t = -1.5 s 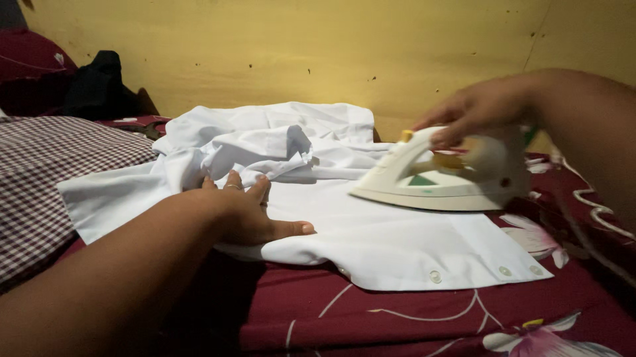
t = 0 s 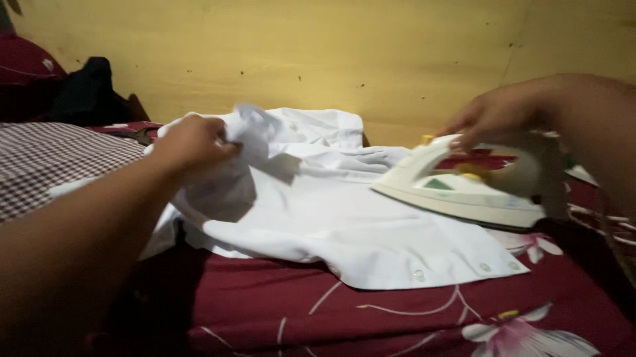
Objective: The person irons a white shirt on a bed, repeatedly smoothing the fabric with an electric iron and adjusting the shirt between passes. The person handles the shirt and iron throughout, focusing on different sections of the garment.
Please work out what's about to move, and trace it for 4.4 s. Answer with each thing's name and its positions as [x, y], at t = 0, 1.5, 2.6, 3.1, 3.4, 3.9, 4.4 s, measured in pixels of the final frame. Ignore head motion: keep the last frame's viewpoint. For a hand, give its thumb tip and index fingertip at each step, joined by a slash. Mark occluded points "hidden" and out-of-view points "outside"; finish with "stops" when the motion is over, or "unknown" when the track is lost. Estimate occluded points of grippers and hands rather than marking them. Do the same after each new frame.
white button-up shirt: [303, 198] [325, 221] [326, 258] [346, 256] [342, 266] [332, 255] [344, 251]
white electric iron: [467, 188] [576, 184] stops
left hand: [240, 153]/[229, 144] [256, 270]/[260, 230] [274, 194]/[253, 179] [255, 239]/[245, 187] [259, 227]/[259, 199] [246, 196]/[246, 210] [308, 203]/[303, 199]
right hand: [462, 146]/[447, 134] [496, 267]/[473, 249] [364, 194]/[346, 161] [435, 177]/[423, 173] [429, 229]/[427, 201] [419, 280]/[414, 265] [416, 296]/[414, 282]

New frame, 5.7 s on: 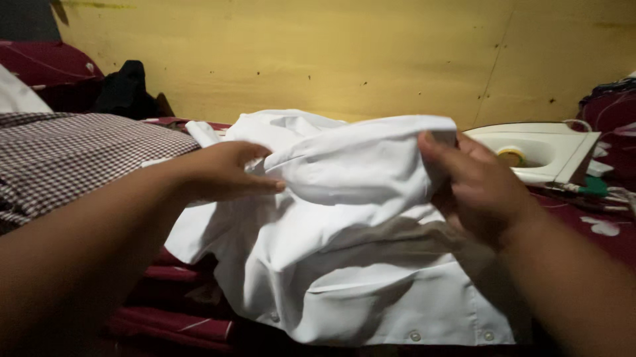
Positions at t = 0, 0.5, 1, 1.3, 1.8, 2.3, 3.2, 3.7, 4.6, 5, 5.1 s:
white button-up shirt: [338, 230] [344, 223] [339, 186] [321, 198] [335, 226] [354, 220] [322, 226] stops
white electric iron: [527, 154] [527, 154] [527, 154] [527, 154] [527, 154] [527, 154] [531, 154] [514, 142] [391, 179] stops
left hand: [289, 186]/[270, 149] [263, 128]/[264, 140] [250, 84]/[251, 97] [268, 144]/[272, 128] [287, 186]/[285, 185] [278, 180]/[277, 157] [310, 193]/[296, 197] [290, 224]/[273, 213] [289, 228]/[279, 185] [275, 229]/[263, 163] [274, 229]/[262, 162]
right hand: [428, 140]/[410, 150] [422, 117]/[406, 126] [425, 7]/[412, 26] outside/[341, 29] [410, 181]/[408, 177] [424, 191]/[422, 166] [487, 185]/[490, 171] [510, 122]/[520, 122] [380, 132]/[399, 154] stops

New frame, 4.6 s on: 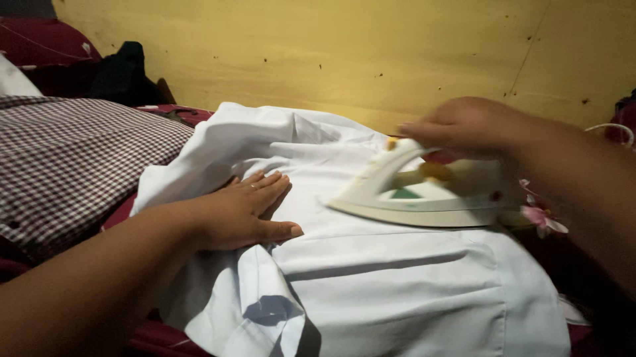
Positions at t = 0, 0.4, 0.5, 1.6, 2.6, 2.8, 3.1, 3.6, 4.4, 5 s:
white button-up shirt: [343, 236] [343, 236] [343, 236] [343, 236] [343, 236] [343, 236] [343, 236] [333, 242] [326, 247] [323, 246]
white electric iron: [427, 191] [432, 188] [428, 190] [371, 196] [349, 193] [354, 191] [352, 192] [320, 194] [287, 204] [300, 202]
left hand: [295, 234]/[284, 183] [280, 235]/[268, 159] [278, 235]/[267, 158] [260, 190]/[266, 199] [238, 244]/[222, 163] [242, 243]/[223, 165] [242, 243]/[224, 165] [229, 225]/[205, 169] [174, 220]/[160, 187] [185, 210]/[157, 183]
right hand: [402, 129]/[420, 154] [399, 127]/[415, 153] [399, 127]/[415, 155] [346, 134]/[385, 161] [350, 165]/[345, 155] [364, 182]/[356, 153] [358, 179]/[355, 159] [309, 142]/[293, 136] [288, 155]/[272, 143] [303, 158]/[286, 146]

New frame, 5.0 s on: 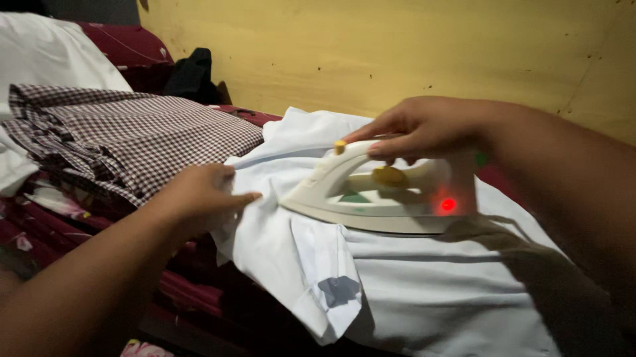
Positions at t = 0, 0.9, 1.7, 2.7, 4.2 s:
white electric iron: [386, 194] [424, 196] [377, 193] [385, 190] [423, 192]
left hand: [257, 198]/[232, 173] [269, 214]/[270, 191] [256, 205]/[266, 189] [229, 211]/[254, 189] [224, 211]/[250, 189]
right hand: [370, 158]/[351, 147] [416, 160]/[387, 149] [351, 158]/[333, 148] [367, 156]/[349, 142] [412, 159]/[392, 146]

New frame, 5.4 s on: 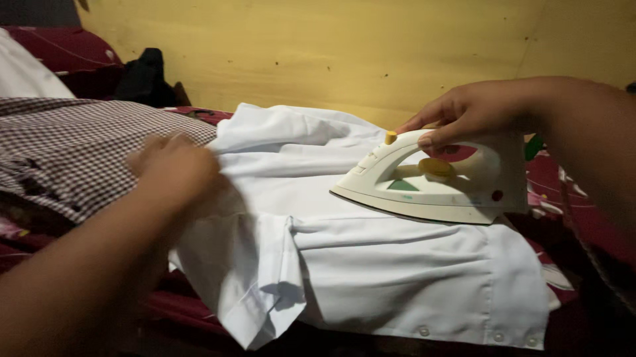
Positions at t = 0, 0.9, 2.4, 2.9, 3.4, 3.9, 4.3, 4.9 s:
white electric iron: [435, 184] [549, 135] [427, 177] [441, 176] [394, 174] [386, 173] [432, 172] [387, 174]
left hand: [207, 170]/[218, 153] [326, 218]/[329, 186] [298, 203]/[265, 124] [283, 213]/[246, 125] [284, 216]/[245, 126] [283, 217]/[245, 126] [279, 212]/[278, 185] [281, 217]/[249, 145]
right hand: [417, 146]/[402, 139] [565, 92]/[550, 83] [407, 142]/[395, 134] [421, 143]/[408, 137] [375, 139]/[362, 131] [361, 140]/[349, 130] [417, 137]/[404, 130] [368, 139]/[356, 129]

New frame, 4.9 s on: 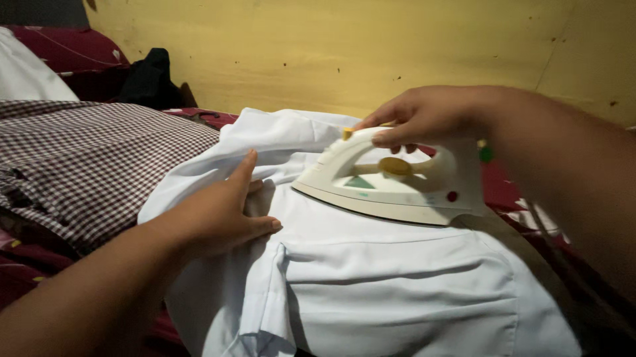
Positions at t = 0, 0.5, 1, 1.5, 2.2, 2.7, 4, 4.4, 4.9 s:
white electric iron: [394, 183] [548, 178] [538, 204] [471, 171] [487, 179] [484, 180] [497, 194] [500, 195] [450, 155]
left hand: [279, 228]/[247, 150] [308, 206]/[294, 193] [380, 219]/[363, 194] [374, 216]/[358, 184] [319, 205]/[311, 204] [311, 216]/[301, 200] [309, 220]/[302, 187] [312, 220]/[304, 192] [307, 222]/[301, 192]
right hand: [374, 146]/[361, 135] [544, 124]/[536, 120] [511, 139]/[501, 143] [454, 122]/[451, 128] [472, 127]/[471, 134] [467, 126]/[464, 131] [481, 137]/[486, 151] [484, 135]/[486, 147] [431, 112]/[439, 125]

